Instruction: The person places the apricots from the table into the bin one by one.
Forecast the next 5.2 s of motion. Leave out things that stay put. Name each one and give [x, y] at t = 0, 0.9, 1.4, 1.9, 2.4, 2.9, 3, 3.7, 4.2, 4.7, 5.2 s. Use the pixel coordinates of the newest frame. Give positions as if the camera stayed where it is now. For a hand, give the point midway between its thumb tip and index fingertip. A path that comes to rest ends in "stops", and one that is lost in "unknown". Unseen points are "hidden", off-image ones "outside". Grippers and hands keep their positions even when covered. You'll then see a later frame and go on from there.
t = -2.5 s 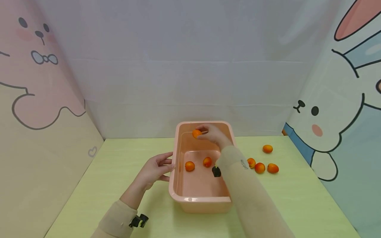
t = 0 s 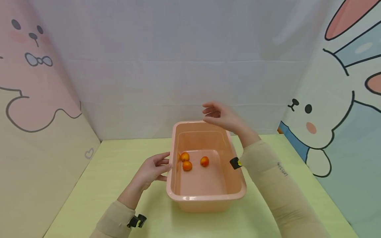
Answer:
orange apricot: hidden hidden hidden hidden hidden hidden hidden hidden [243, 170] [251, 156] [254, 132]
right hand: [202, 113] [236, 133] [240, 151] [237, 163] [236, 167] [236, 169] [236, 170] [236, 171] [239, 170] [250, 155] [254, 131]

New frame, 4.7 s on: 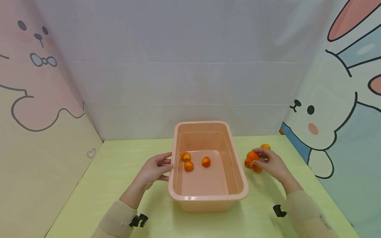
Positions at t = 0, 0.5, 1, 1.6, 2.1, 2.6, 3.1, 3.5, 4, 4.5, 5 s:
orange apricot: [252, 157] [256, 133] [246, 111] [213, 107] [201, 114] [198, 126] [199, 131] [199, 135] [199, 138] [195, 158] [195, 158]
right hand: [252, 156] [256, 132] [246, 111] [213, 107] [199, 115] [197, 126] [199, 131] [198, 135] [198, 138] [199, 131] [213, 117]

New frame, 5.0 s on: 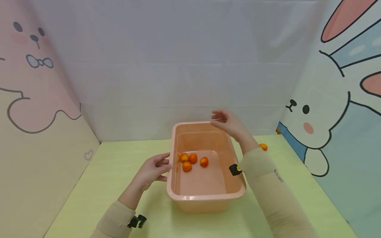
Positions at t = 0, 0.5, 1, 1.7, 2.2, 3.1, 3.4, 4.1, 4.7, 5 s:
red-orange apricot: [268, 166] [268, 166] [268, 166] [268, 166] [268, 166] [269, 166] [272, 165] [264, 145] [243, 119] [221, 115]
right hand: [211, 117] [232, 118] [254, 135] [265, 152] [266, 159] [267, 165] [269, 163] [262, 142] [240, 118] [219, 116]

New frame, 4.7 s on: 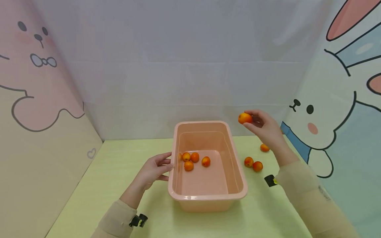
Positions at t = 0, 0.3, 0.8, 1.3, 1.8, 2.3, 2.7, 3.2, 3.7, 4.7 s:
red-orange apricot: [245, 119] [223, 115] [192, 132] [186, 150] [185, 158] [185, 164] [188, 180] hidden hidden hidden
right hand: [243, 118] [221, 115] [190, 133] [184, 150] [183, 159] [183, 163] [182, 163] [187, 151] [206, 136] [253, 146]

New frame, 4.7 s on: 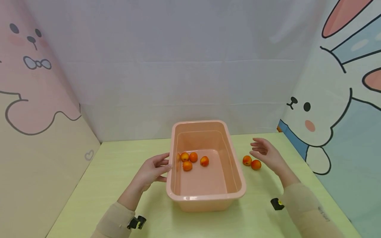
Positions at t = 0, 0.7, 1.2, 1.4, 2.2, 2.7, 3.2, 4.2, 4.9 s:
red-orange apricot: [256, 165] [256, 165] [256, 165] [256, 165] [264, 156] [253, 139] [239, 125] [200, 116] [188, 129]
right hand: [251, 145] [254, 158] [254, 161] [254, 162] [262, 155] [252, 138] [237, 124] [199, 116] [185, 130]

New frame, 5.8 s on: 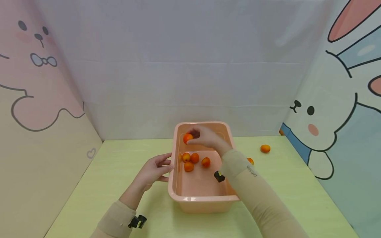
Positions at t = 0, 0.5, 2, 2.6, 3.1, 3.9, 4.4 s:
red-orange apricot: [188, 139] [188, 146] [192, 196] [192, 196] [192, 196] [192, 196] hidden
right hand: [186, 140] [186, 148] [221, 130] [241, 140] [247, 149] [247, 158] [247, 161]

